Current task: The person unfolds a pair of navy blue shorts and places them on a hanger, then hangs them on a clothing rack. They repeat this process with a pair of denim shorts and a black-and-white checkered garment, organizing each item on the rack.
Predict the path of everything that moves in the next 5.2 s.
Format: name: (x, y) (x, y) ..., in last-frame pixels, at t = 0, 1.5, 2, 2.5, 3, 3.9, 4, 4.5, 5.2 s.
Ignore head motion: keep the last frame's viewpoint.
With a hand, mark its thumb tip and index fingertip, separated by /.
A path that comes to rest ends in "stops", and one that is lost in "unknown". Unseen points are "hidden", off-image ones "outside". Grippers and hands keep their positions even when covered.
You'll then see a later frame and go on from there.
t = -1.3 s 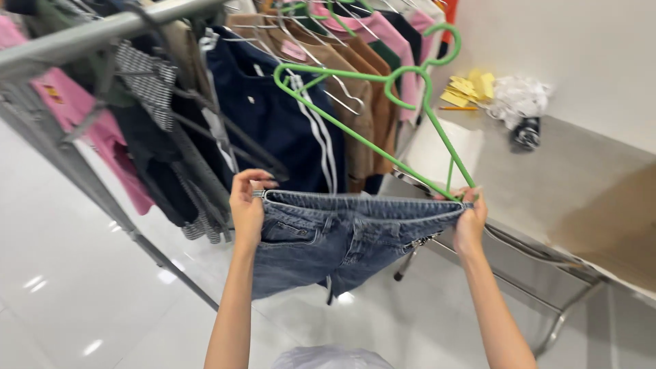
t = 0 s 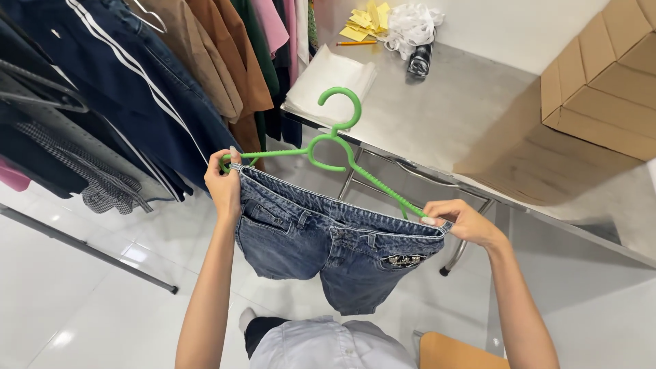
blue denim shorts: (333, 246) (315, 266) (323, 261) (309, 251) (316, 242) (322, 251) stops
green plastic hanger: (328, 164) (366, 217) (352, 196) (325, 180) (325, 177) (338, 185) (338, 185) (340, 187) (334, 189)
left hand: (233, 147)/(234, 152) (259, 182)/(256, 186) (239, 179)/(243, 183) (207, 184)/(215, 188) (206, 187)/(218, 191) (217, 199)/(230, 202) (221, 201)/(233, 204) (226, 205)/(238, 208) (214, 209)/(225, 212)
right hand: (428, 221)/(432, 231) (361, 211)/(365, 223) (384, 221)/(386, 226) (403, 221)/(398, 222) (415, 210)/(410, 210) (419, 215)/(419, 215) (422, 214)/(421, 215) (422, 215)/(420, 215) (417, 219)/(414, 214)

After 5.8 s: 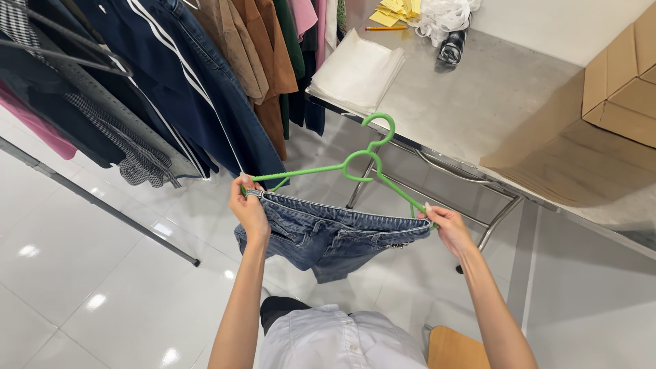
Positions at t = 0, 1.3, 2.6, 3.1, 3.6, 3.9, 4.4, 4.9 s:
blue denim shorts: (330, 236) (327, 246) (335, 256) (327, 258) (333, 248) (332, 251) (332, 257) (335, 269)
green plastic hanger: (359, 177) (350, 183) (400, 222) (397, 229) (402, 214) (401, 216) (401, 218) (401, 230)
left hand: (242, 176)/(253, 180) (240, 171)/(251, 174) (303, 177)/(300, 176) (313, 189)/(310, 185) (316, 193)/(314, 188) (315, 207)/(310, 197) (314, 226)/(311, 217) (311, 231)/(306, 223)
right hand: (426, 207)/(421, 205) (427, 237)/(423, 230) (334, 186)/(330, 179) (334, 197)/(329, 189) (337, 193)/(330, 188) (335, 202)/(326, 193) (330, 215)/(323, 209) (325, 221)/(319, 220)

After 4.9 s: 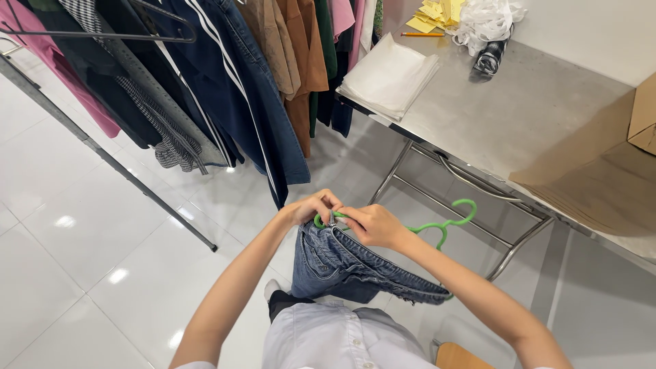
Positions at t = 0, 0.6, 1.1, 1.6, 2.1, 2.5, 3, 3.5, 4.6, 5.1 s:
blue denim shorts: (348, 266) (358, 251) (370, 247) (376, 248) (338, 218) (309, 210) (303, 192) (276, 185) (186, 84) (204, 94)
green plastic hanger: (420, 235) (432, 231) (462, 228) (473, 238) (395, 165) (334, 148) (261, 118) (211, 88) outside outside
black plastic hanger: (113, 21) (113, 21) (113, 21) (113, 21) (113, 21) (113, 21) (113, 21) outside outside outside
left hand: (329, 226)/(325, 217) (340, 205)/(347, 193) (365, 197)/(366, 184) (375, 192)/(376, 187) (311, 145)/(314, 146) (234, 139)/(237, 137) (193, 81)/(204, 81) (156, 68)/(164, 76) (133, 69)/(142, 65) (167, 59)/(169, 55)
right hand: (344, 218)/(337, 216) (359, 206)/(358, 208) (379, 193)/(380, 203) (380, 197)/(380, 206) (428, 191)/(444, 186) (363, 172)/(365, 173) (291, 139)/(291, 145) (245, 108)/(246, 115) outside (171, 21)/(156, 4)

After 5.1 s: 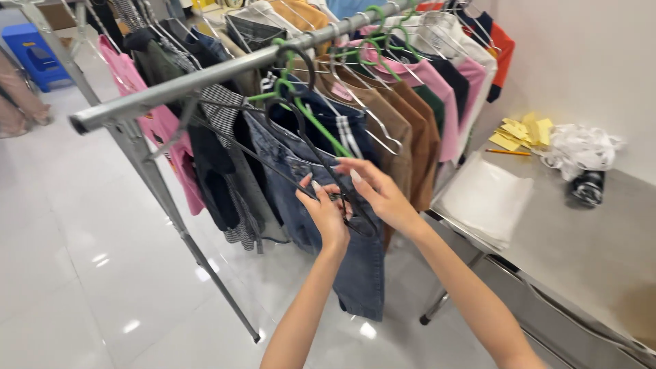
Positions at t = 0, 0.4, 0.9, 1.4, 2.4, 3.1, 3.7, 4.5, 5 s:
black plastic hanger: (292, 144) (455, 193) outside outside outside outside outside outside outside
black-and-white checkered garment: (587, 188) (587, 188) (587, 188) (587, 188) (626, 226) outside outside outside (587, 368)
left hand: (312, 186)/(310, 179) (485, 232)/(474, 221) (587, 233)/(593, 240) (581, 205)/(582, 211) (623, 266)/(620, 257) outside/(644, 332) outside outside (552, 324)/(583, 343)
right hand: (354, 177)/(339, 158) (548, 247)/(541, 214) outside outside outside outside outside outside outside

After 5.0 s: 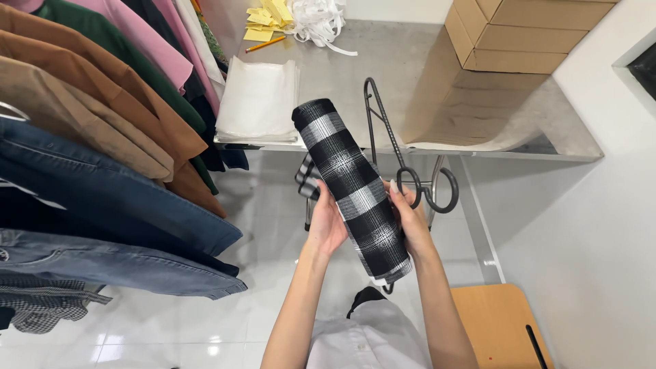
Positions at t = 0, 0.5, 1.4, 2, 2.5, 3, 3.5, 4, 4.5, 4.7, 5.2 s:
black plastic hanger: (395, 187) (394, 191) (402, 192) (383, 190) (381, 190) (375, 191) (367, 197) (376, 198) (369, 202) (368, 201) (387, 179)
black-and-white checkered garment: (352, 193) (358, 224) (362, 205) (354, 200) (348, 203) (345, 204) (341, 225) (352, 228) (347, 231) (344, 226) (334, 227)
left hand: (323, 177)/(351, 174) (341, 193)/(351, 190) (340, 190)/(350, 174) (340, 189)/(344, 178) (328, 186)/(338, 173) (321, 188)/(332, 174) (337, 196)/(343, 194) (343, 199)/(345, 183) (340, 198)/(334, 191) (332, 197)/(324, 180) (304, 189)/(307, 184)
right hand: (390, 183)/(378, 184) (384, 192)/(378, 202) (379, 192)/(391, 210) (367, 192)/(375, 207) (365, 192)/(372, 206) (362, 194)/(367, 206) (356, 196)/(359, 211) (363, 199)/(370, 212) (359, 199)/(358, 214) (352, 210)/(367, 218) (369, 198)/(388, 202)

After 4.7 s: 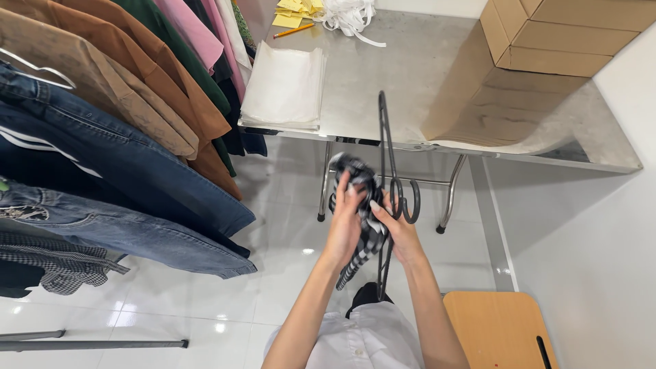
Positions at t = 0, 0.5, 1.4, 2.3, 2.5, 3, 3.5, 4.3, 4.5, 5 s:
black plastic hanger: (390, 195) (410, 174) (439, 165) (451, 173) (408, 190) (416, 187) (374, 209) (313, 293) (288, 289) (73, 312)
black-and-white checkered garment: (364, 217) (353, 218) (324, 228) (335, 233) (338, 231) (367, 226) (365, 240) (321, 350) (295, 361) outside
left hand: (354, 187)/(346, 170) (325, 177)/(328, 173) (327, 176)/(331, 175) (338, 180)/(344, 182) (333, 176)/(341, 179) (300, 182)/(306, 178) (339, 208)/(341, 197) (234, 311)/(227, 307) (175, 329)/(169, 330) outside
right hand: (372, 202)/(387, 212) (390, 192)/(409, 198) (449, 161)/(422, 183) (443, 176)/(417, 195) (403, 183)/(389, 208) (429, 176)/(432, 196) (386, 198)/(399, 209) (387, 330)/(386, 306) (381, 304)/(377, 288) (205, 290)/(203, 280)

